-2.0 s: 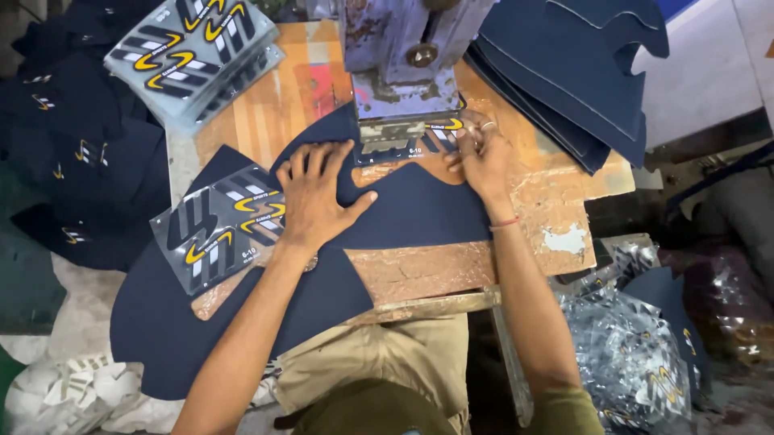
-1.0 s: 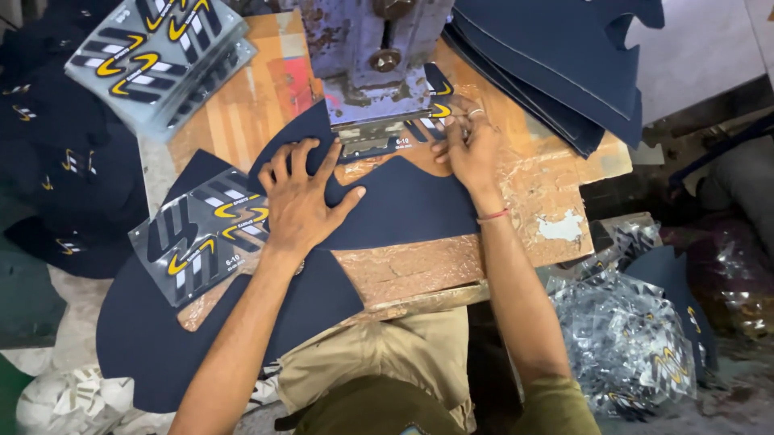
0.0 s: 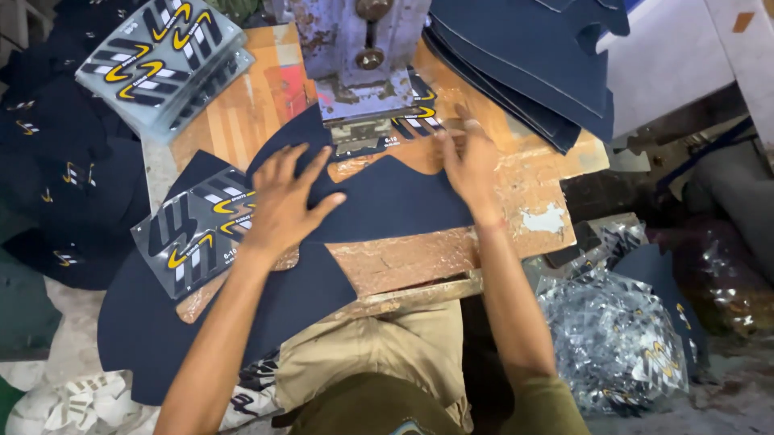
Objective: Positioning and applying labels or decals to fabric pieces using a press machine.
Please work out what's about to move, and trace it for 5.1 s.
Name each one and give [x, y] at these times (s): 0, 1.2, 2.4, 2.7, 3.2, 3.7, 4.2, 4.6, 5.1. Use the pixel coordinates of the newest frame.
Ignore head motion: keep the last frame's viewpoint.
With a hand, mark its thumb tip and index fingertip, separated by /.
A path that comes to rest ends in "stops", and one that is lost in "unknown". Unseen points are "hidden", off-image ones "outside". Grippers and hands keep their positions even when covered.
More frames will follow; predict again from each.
navy fabric shoe upper: [173, 335] [302, 319] hidden hidden hidden hidden hidden hidden hidden
navy fabric shoe upper: [373, 199] [335, 210] [335, 210] [335, 210] [335, 210] [335, 206] [307, 249] [237, 289] [191, 324]
navy fabric shoe upper: [535, 36] [535, 36] [535, 36] [535, 36] [535, 36] [535, 36] [535, 36] [532, 5] [392, 194]
clear decal sheet with yellow and white logos: [200, 230] [310, 236] [596, 275] hidden hidden hidden hidden hidden hidden
clear decal sheet with yellow and white logos: [387, 127] [387, 127] [387, 127] [387, 127] [387, 127] [387, 127] [320, 164] [228, 216] [211, 223]
clear decal sheet with yellow and white logos: [160, 51] [160, 51] [141, 39] [162, 60] [376, 247] [501, 202] [554, 212] stops
left hand: [339, 197]/[319, 152] [305, 183]/[315, 203] [220, 80]/[178, 41] [178, 72]/[174, 70] [377, 300]/[382, 278] [307, 125]/[286, 113] [271, 167]/[249, 153] [162, 246]/[142, 235] [240, 167]/[284, 153]
right hand: [441, 133]/[448, 109] [334, 201]/[333, 191] [621, 285]/[631, 270] [671, 297]/[681, 289] [412, 251]/[413, 230] [526, 199]/[539, 187] [552, 202]/[575, 179] [513, 49]/[526, 29] [434, 284]/[423, 276]

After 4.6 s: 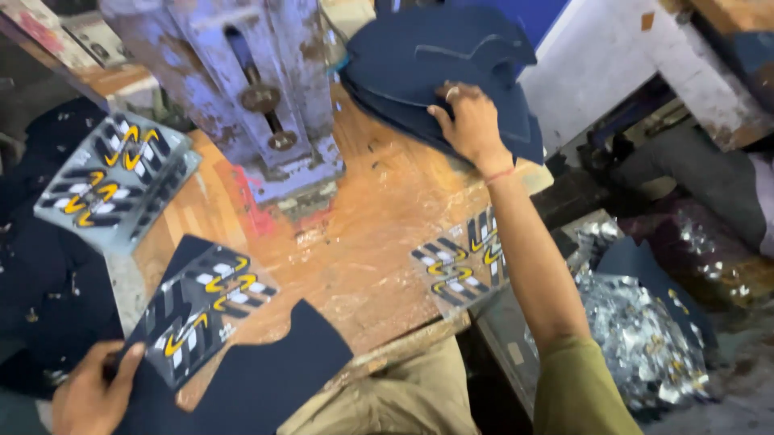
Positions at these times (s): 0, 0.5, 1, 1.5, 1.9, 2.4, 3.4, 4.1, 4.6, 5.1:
navy fabric shoe upper: [224, 381] [172, 429] [172, 429] [172, 429] [172, 429] [172, 429] [172, 429] [172, 429] [172, 429] outside
navy fabric shoe upper: [435, 73] [346, 257] [327, 292] [322, 274] [323, 271] [293, 263] [316, 271] [318, 271] [303, 276] [294, 278]
clear decal sheet with yellow and white logos: [203, 308] [179, 323] [179, 323] [179, 323] [179, 323] [179, 323] [179, 323] [179, 323] [179, 323] [160, 400]
clear decal sheet with yellow and white logos: [466, 260] [466, 260] [466, 260] [466, 260] [428, 263] [361, 273] [260, 201] [263, 200] stops
left hand: [140, 354]/[119, 347] [199, 264]/[245, 239] [305, 258]/[247, 216] [297, 241]/[246, 198] [300, 251]/[284, 226] [306, 273]/[291, 231] [308, 264]/[275, 230] [309, 265]/[275, 228] [277, 276]/[250, 239] [124, 423]/[100, 408]
right hand: [432, 108]/[439, 90] [406, 334]/[394, 327] [356, 244]/[358, 200] [346, 200]/[354, 180] [402, 232]/[413, 204] [444, 261]/[437, 254] [340, 207]/[340, 197] [342, 207]/[340, 195] [361, 243]/[364, 232] [344, 343]/[346, 263]

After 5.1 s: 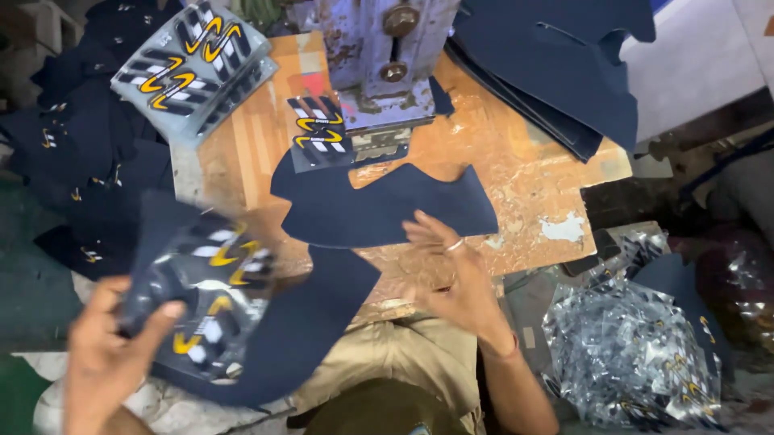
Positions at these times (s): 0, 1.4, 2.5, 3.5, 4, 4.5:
navy fabric shoe upper: [248, 350] [87, 293] hidden hidden hidden hidden
navy fabric shoe upper: [360, 211] [360, 211] [360, 211] [367, 213] [327, 247] [211, 323]
navy fabric shoe upper: [550, 48] [550, 48] [550, 48] [550, 48] [560, 49] [500, 136]
clear decal sheet with yellow and white logos: [212, 296] [471, 214] hidden hidden hidden hidden
clear decal sheet with yellow and white logos: [339, 130] [339, 130] [339, 130] [342, 135] [290, 166] [200, 239]
clear decal sheet with yellow and white logos: [187, 58] [187, 58] [301, 192] [425, 304] [432, 298] [432, 298]
left hand: [178, 308]/[157, 288] [66, 299]/[57, 300] [273, 263]/[274, 253] [324, 150]/[287, 127] [265, 180]/[228, 140] [268, 206]/[265, 161]
right hand: [399, 290]/[420, 211] [507, 215]/[518, 203] [744, 373]/outside [484, 302]/[478, 292] [525, 103]/[556, 57] [505, 231]/[484, 211]

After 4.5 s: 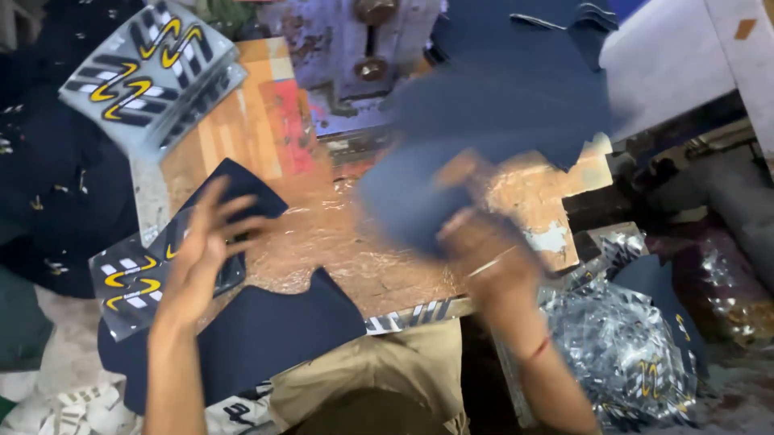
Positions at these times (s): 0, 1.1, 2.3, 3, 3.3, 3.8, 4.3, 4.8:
navy fabric shoe upper: [466, 151] [349, 225] [329, 214] [321, 208] [359, 191] [349, 222] stops
clear decal sheet with yellow and white logos: [411, 317] [411, 317] [384, 274] [375, 255] [297, 239] [305, 134] [300, 141] [298, 141]
left hand: [224, 237]/[222, 185] [330, 180]/[299, 124] [356, 281]/[358, 239] [307, 240]/[315, 182] [328, 216]/[321, 168] [333, 216]/[308, 170] [331, 219]/[306, 175] [333, 221]/[308, 177]
right hand: [476, 247]/[454, 228] [398, 166]/[413, 137] [477, 266]/[463, 252] [475, 256]/[471, 245] [363, 234]/[355, 213] [380, 157]/[387, 138] [378, 159]/[379, 145] [377, 159]/[379, 146]

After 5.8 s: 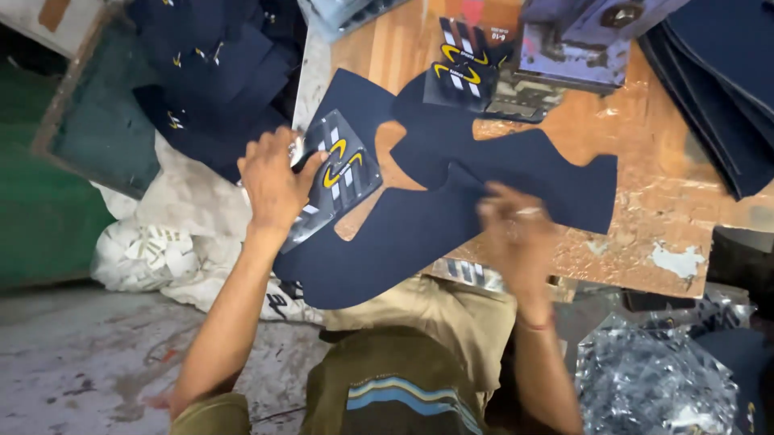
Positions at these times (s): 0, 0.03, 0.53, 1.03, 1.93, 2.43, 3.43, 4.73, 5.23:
navy fabric shoe upper: [345, 260] [343, 262] [338, 268] [391, 270] hidden hidden hidden hidden hidden
navy fabric shoe upper: [478, 157] [478, 157] [478, 157] [478, 157] [478, 157] [468, 189] [331, 239] [288, 248] [288, 248]
navy fabric shoe upper: [726, 54] [726, 54] [726, 54] [726, 54] [726, 54] [726, 54] outside [473, 237] [471, 200]
clear decal sheet with yellow and white logos: [329, 179] [327, 182] [269, 354] [581, 257] [614, 263] [672, 272] [720, 289] stops
clear decal sheet with yellow and white logos: [481, 70] [481, 70] [481, 70] [481, 70] [481, 70] [472, 97] [291, 160] [296, 173] [296, 173]
left hand: [324, 158]/[298, 142] [323, 156]/[297, 139] [317, 398]/[313, 385] [370, 251]/[340, 178] [401, 217]/[397, 183] [452, 111]/[421, 56] [266, 185]/[223, 128] [469, 191]/[460, 113] [475, 146]/[452, 81]
right hand: [486, 209]/[492, 194] [462, 207]/[466, 193] [364, 163]/[351, 129] [650, 266]/[644, 260] [683, 260]/[683, 255] [606, 245]/[623, 244] [713, 109]/[730, 88] [530, 203]/[555, 160] [544, 157]/[570, 123]

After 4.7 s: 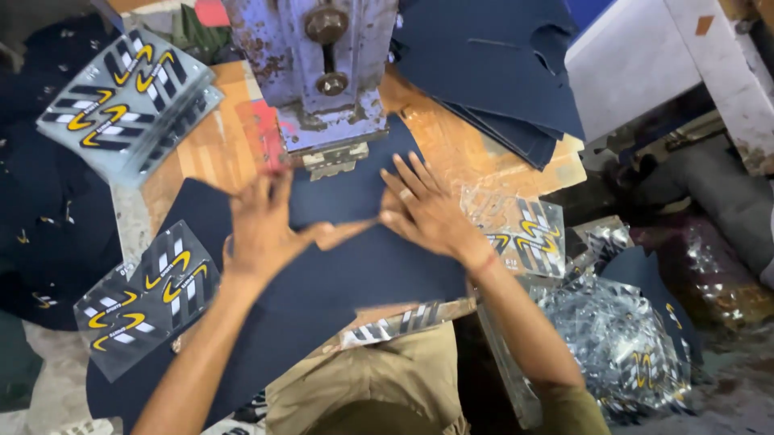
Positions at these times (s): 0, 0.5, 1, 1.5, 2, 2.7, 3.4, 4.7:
navy fabric shoe upper: [248, 356] [248, 356] [248, 356] [248, 356] [248, 356] [248, 356] [188, 364] [252, 366]
navy fabric shoe upper: [351, 268] [339, 235] [343, 234] [341, 243] [342, 228] [343, 225] [324, 230] [324, 230]
clear decal sheet with yellow and white logos: [514, 232] [514, 232] [555, 245] [335, 194] [357, 155] [361, 151] stops
clear decal sheet with yellow and white logos: [148, 300] [148, 300] [148, 300] [148, 300] [148, 300] [148, 300] [152, 288] [431, 253]
left hand: [330, 229]/[285, 168] [319, 187]/[271, 141] [323, 229]/[308, 191] [323, 229]/[308, 187] [328, 215]/[299, 176] [327, 216]/[301, 175] [174, 267]/[103, 227] [247, 347]/[184, 301]
right hand: [383, 216]/[385, 171] [375, 172]/[384, 136] [598, 251]/[611, 267] [396, 179]/[392, 166] [404, 136]/[404, 121] [404, 131]/[404, 117] [409, 234]/[409, 224] [483, 221]/[486, 222]

